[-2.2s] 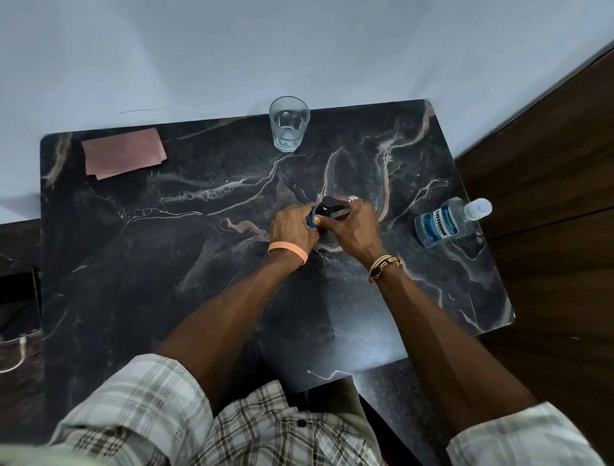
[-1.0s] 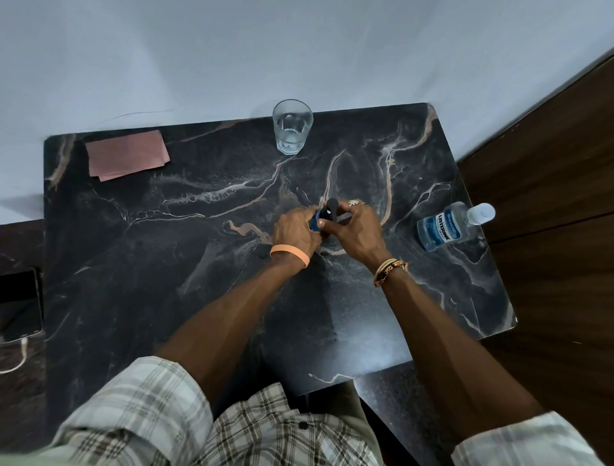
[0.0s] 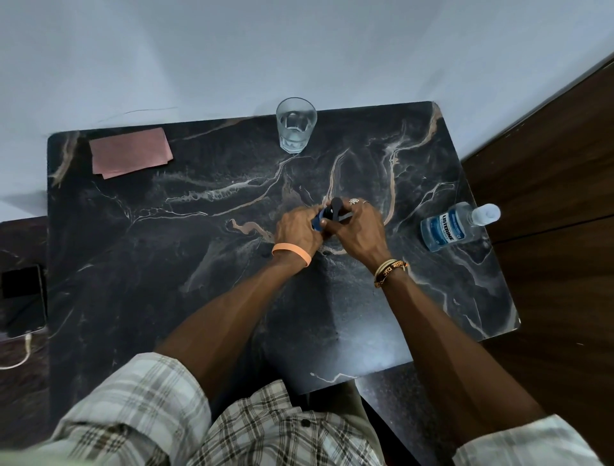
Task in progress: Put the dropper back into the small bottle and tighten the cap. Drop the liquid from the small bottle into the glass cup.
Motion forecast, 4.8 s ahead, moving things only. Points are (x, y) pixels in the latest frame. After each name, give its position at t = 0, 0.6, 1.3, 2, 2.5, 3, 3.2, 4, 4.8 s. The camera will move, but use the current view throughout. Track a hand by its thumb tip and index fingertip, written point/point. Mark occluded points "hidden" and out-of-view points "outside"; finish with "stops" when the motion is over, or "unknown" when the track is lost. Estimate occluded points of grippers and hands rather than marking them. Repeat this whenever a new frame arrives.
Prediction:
small blue bottle with black pump: (324, 217) (324, 221) (316, 222) (265, 225) (262, 231) stops
clear glass cup: (296, 126) (296, 126) (296, 126) (296, 126) (296, 126) (294, 120) (297, 123) (368, 215) (365, 228)
left hand: (329, 224)/(327, 212) (328, 238)/(323, 212) (302, 236)/(313, 214) (254, 235)/(255, 221) (227, 208)/(238, 195) (271, 135)/(277, 119) (282, 131)/(283, 124) (358, 219)/(364, 210) (271, 276)/(273, 254)
right hand: (321, 219)/(330, 211) (323, 225)/(330, 210) (311, 233)/(320, 220) (258, 238)/(262, 224) (292, 187)/(294, 169) (286, 148)/(324, 115) (284, 143)/(308, 118) (351, 233)/(380, 207) (312, 256)/(316, 220)

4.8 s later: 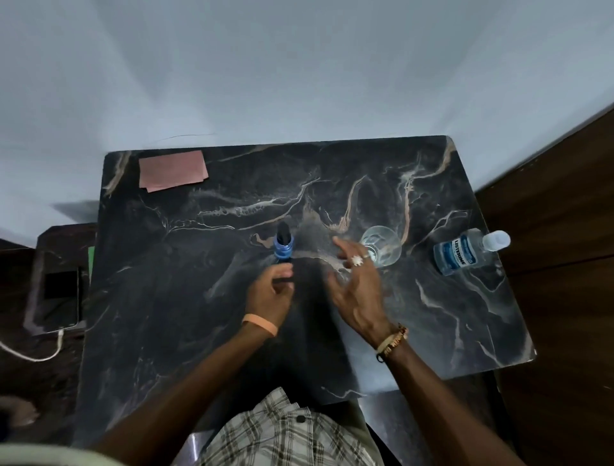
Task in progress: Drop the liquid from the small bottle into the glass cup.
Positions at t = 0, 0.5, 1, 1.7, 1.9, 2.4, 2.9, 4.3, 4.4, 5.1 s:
small blue bottle with black pump: (283, 246) (284, 242) (329, 242) (473, 284) (457, 289) (412, 282) (402, 277) (400, 272) (401, 273) (407, 269)
left hand: (289, 287)/(293, 267) (264, 271)/(275, 242) (339, 263)/(322, 229) (415, 315)/(413, 271) (378, 281)/(382, 244) (358, 286)/(366, 244) (360, 291)/(366, 245) (360, 295)/(366, 245) stops
right hand: (329, 269)/(335, 236) (280, 256)/(282, 239) (320, 235)/(334, 222) (457, 269)/(506, 243) (442, 279)/(505, 246) (392, 290)/(426, 238) (385, 283)/(411, 239) (388, 276)/(409, 235) (386, 277)/(410, 237) (390, 273)/(421, 232)

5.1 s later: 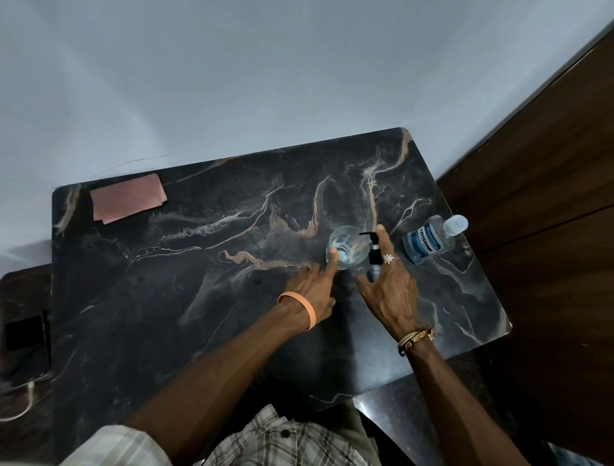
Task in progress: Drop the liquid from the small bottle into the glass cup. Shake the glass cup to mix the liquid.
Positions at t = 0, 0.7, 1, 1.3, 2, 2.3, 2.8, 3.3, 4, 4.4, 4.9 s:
small blue bottle with black pump: (375, 265) (348, 269) (270, 279) (242, 308) stops
clear glass cup: (346, 247) (346, 247) (346, 247) (346, 247) (346, 247) (346, 247) (346, 248) (339, 241) (299, 211) (292, 183) (282, 160)
left hand: (334, 299)/(333, 248) (311, 296)/(307, 259) (261, 297)/(266, 278) (230, 320)/(231, 305) (236, 246)/(239, 232) (306, 239)/(305, 220) (328, 272)/(330, 224) (326, 259)/(330, 231) (290, 230)/(286, 202) (287, 203)/(277, 176) (278, 181)/(269, 155)
right hand: (360, 271)/(382, 227) (331, 280)/(355, 235) (261, 294)/(261, 250) (239, 318)/(231, 280) (343, 256)/(360, 219) (362, 256)/(381, 223) (338, 276)/(354, 240) (338, 258)/(349, 243) (291, 237)/(306, 200) (284, 198)/(298, 169) (274, 183)/(285, 155)

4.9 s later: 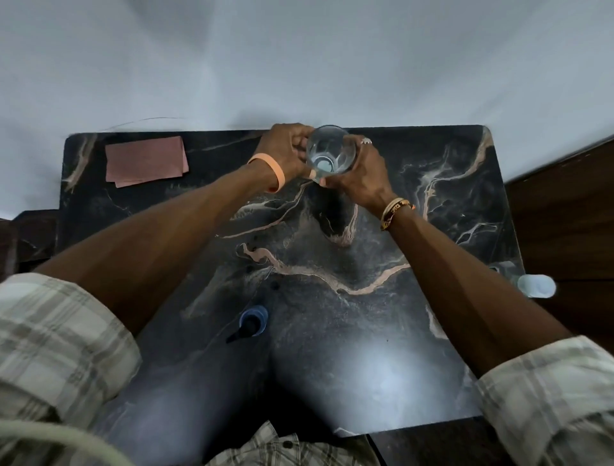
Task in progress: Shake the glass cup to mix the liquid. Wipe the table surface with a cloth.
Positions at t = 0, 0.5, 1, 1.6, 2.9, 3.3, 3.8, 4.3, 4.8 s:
clear glass cup: (330, 152) (326, 131) (325, 134) (323, 141) stops
Listerine mouthwash bottle: (510, 280) (510, 280) (510, 280) (510, 280) (510, 280) (510, 280) (510, 280) (501, 292) (502, 246)
left hand: (320, 179)/(315, 142) (321, 161)/(306, 121) (314, 166)/(302, 118) (280, 185)/(273, 149) (332, 284)/(332, 262) (386, 302)/(387, 282) (439, 305)/(441, 275) (458, 286)/(482, 253) (465, 243)/(486, 218)
right hand: (315, 180)/(335, 147) (317, 160)/(341, 123) (313, 163)/(338, 129) (321, 188)/(367, 134) (354, 282)/(403, 239) (396, 305)/(428, 279) (465, 326)/(482, 326) (479, 312)/(515, 285) (482, 261)/(492, 245)

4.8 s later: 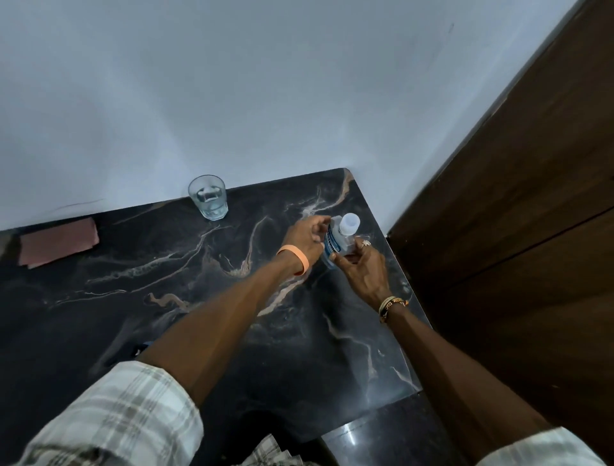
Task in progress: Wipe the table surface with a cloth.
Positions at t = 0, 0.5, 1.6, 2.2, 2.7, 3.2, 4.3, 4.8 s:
Listerine mouthwash bottle: (339, 239) (303, 194) (282, 177) stops
left hand: (321, 246)/(330, 224) (288, 204)/(289, 180) (274, 188)/(272, 170) (275, 190)/(273, 174) (267, 206)/(263, 191) (243, 276)/(249, 262) (180, 385)/(176, 389) (158, 383)/(138, 359)
right hand: (334, 255)/(341, 242) (297, 210)/(307, 198) (278, 190)/(286, 184) (279, 192)/(287, 185) (291, 208)/(304, 190) (259, 265)/(265, 240) (173, 361)/(159, 331) (155, 380)/(150, 346)

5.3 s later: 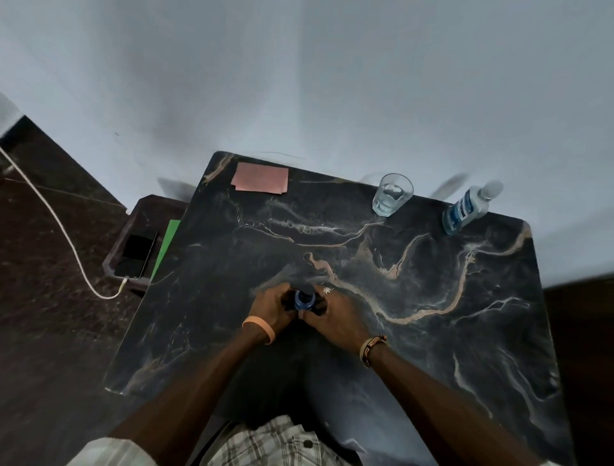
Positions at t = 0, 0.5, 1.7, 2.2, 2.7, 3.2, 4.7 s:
small blue bottle with black pump: (304, 300) (328, 224) (337, 187) (336, 181) stops
left hand: (304, 310)/(303, 297) (324, 240)/(316, 225) (325, 189)/(332, 175) (322, 186)/(329, 171) (320, 186)/(329, 172) (317, 188)/(328, 172) (249, 185)/(239, 178)
right hand: (301, 311)/(302, 291) (312, 224)/(325, 212) (327, 189)/(334, 176) (328, 185)/(333, 176) (328, 186)/(334, 176) (328, 187)/(335, 177) (266, 201)/(268, 182)

